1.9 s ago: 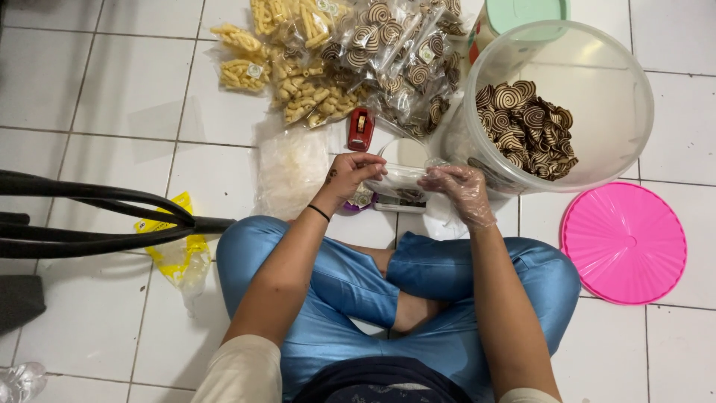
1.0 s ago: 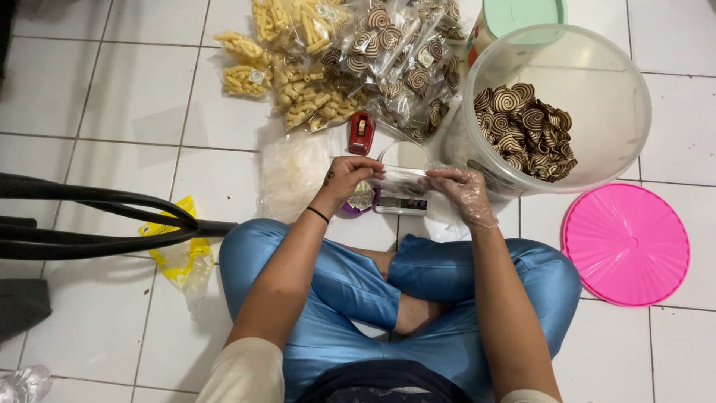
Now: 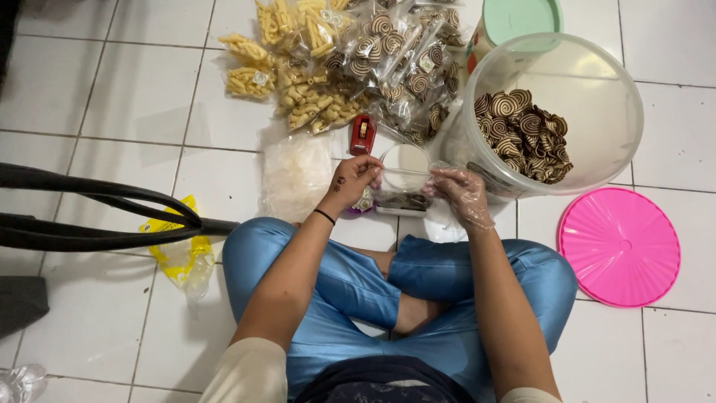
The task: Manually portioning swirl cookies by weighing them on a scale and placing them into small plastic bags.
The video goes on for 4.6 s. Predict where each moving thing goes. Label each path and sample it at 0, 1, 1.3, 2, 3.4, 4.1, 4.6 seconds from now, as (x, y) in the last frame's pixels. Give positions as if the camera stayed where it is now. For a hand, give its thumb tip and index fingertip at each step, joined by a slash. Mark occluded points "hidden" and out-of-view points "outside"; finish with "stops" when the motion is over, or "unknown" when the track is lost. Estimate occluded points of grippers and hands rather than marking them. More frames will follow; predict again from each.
small clear bag of swirl cookies: (403, 187) (403, 197) (403, 193) (397, 204) (405, 185) stops
left hand: (378, 169)/(383, 165) (385, 180)/(390, 176) (380, 178)/(389, 174) (387, 193)/(390, 191) (365, 151)/(358, 147) (362, 139)/(361, 146) (359, 161)/(356, 161)
right hand: (438, 180)/(437, 170) (425, 186)/(423, 181) (428, 184)/(425, 176) (413, 198)/(413, 193) (426, 178)/(425, 174) (419, 175)/(418, 174) (424, 172)/(423, 171)

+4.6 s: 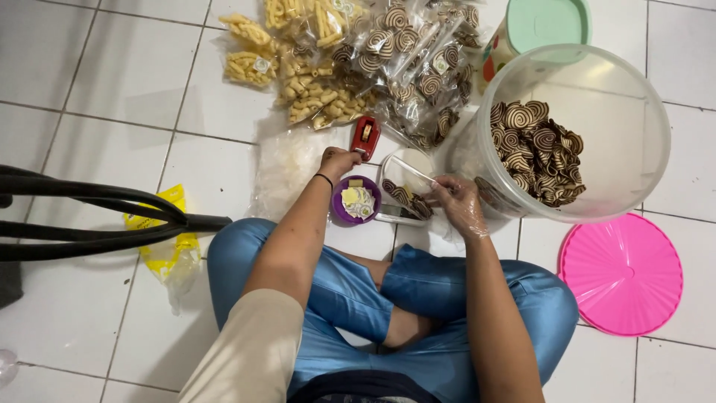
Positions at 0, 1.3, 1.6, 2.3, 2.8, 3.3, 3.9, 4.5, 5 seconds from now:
small clear bag of swirl cookies: (406, 190) (407, 202) (409, 212) (410, 212) (413, 213) (414, 215) (408, 218) stops
left hand: (360, 160)/(356, 160) (385, 174)/(390, 168) (405, 189)/(408, 188) (407, 191)/(407, 197) (411, 192)/(405, 203) (408, 195)/(408, 190) (401, 204)/(402, 208) (399, 204)/(403, 207) (387, 200)/(392, 202)
right hand: (428, 184)/(428, 182) (422, 194)/(421, 188) (418, 196)/(417, 191) (419, 199)/(416, 193) (422, 197)/(420, 189) (419, 201)/(418, 194) (415, 213)/(412, 203) (412, 212)/(412, 207) (433, 207)/(433, 207)

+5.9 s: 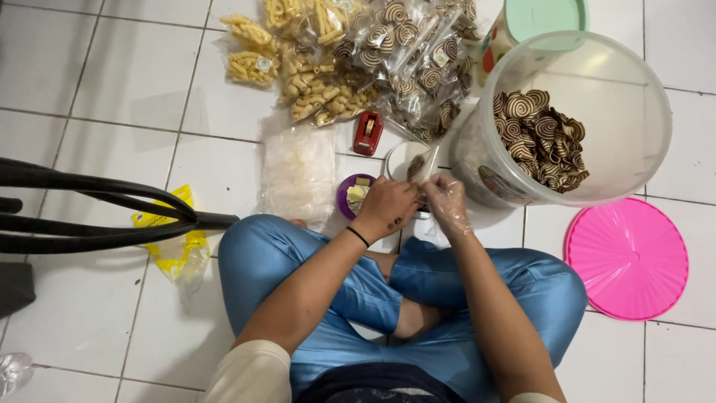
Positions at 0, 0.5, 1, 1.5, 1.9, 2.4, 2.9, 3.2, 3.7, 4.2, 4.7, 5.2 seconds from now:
small clear bag of swirl cookies: (421, 168) (440, 104) (450, 106) stops
empty clear plastic bag: hidden hidden hidden hidden hidden (304, 163) (307, 167) (319, 163) (404, 177) (421, 186) stops
left hand: (417, 202)/(416, 191) (393, 157)/(385, 142) (387, 157)/(381, 145) (380, 158)/(376, 144) (309, 134)/(313, 126) (284, 131)/(289, 131) (276, 126)/(279, 125) (300, 122)/(286, 120) (380, 162)/(369, 156) (390, 176)/(390, 177) (387, 176)/(385, 194) (399, 187)/(399, 201)
right hand: (423, 183)/(422, 185) (448, 106)/(447, 114) (441, 118)/(436, 118) (430, 162)/(429, 156) (390, 178)/(391, 169) (298, 210)/(297, 181) (311, 174)/(311, 175) (351, 142)/(346, 151) (449, 158)/(441, 179) (460, 174)/(456, 173) (457, 181)/(463, 176) (429, 199)/(439, 187)

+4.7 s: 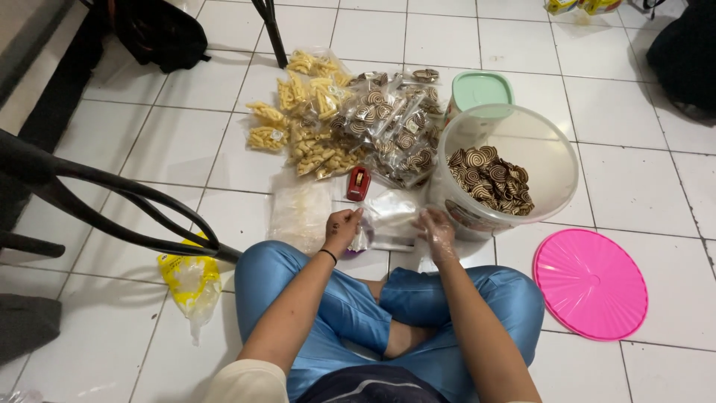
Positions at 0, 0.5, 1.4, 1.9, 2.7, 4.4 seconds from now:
left hand: (361, 210)/(361, 226) (370, 215)/(372, 228) (396, 219)/(390, 242) (379, 231)/(371, 222) (385, 225)/(385, 226) (387, 217)/(372, 193)
right hand: (419, 211)/(426, 210) (397, 225)/(405, 217) (405, 222)/(402, 220) (400, 235)/(393, 230) (406, 239)/(403, 230) (396, 221)/(395, 205)

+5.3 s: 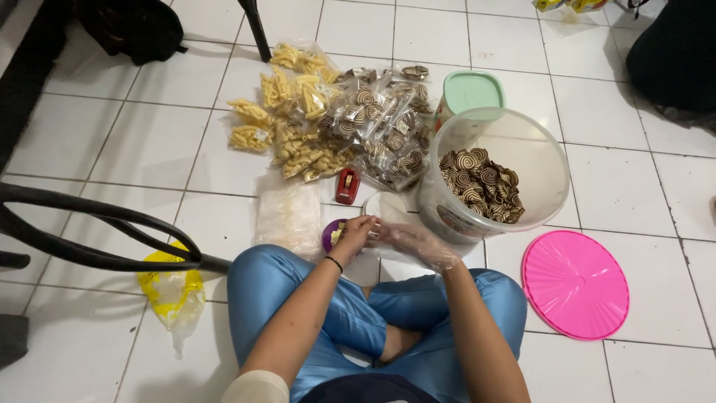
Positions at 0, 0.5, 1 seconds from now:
right hand: (391, 232)/(382, 218) (397, 250)/(396, 226) (396, 230)/(390, 210)

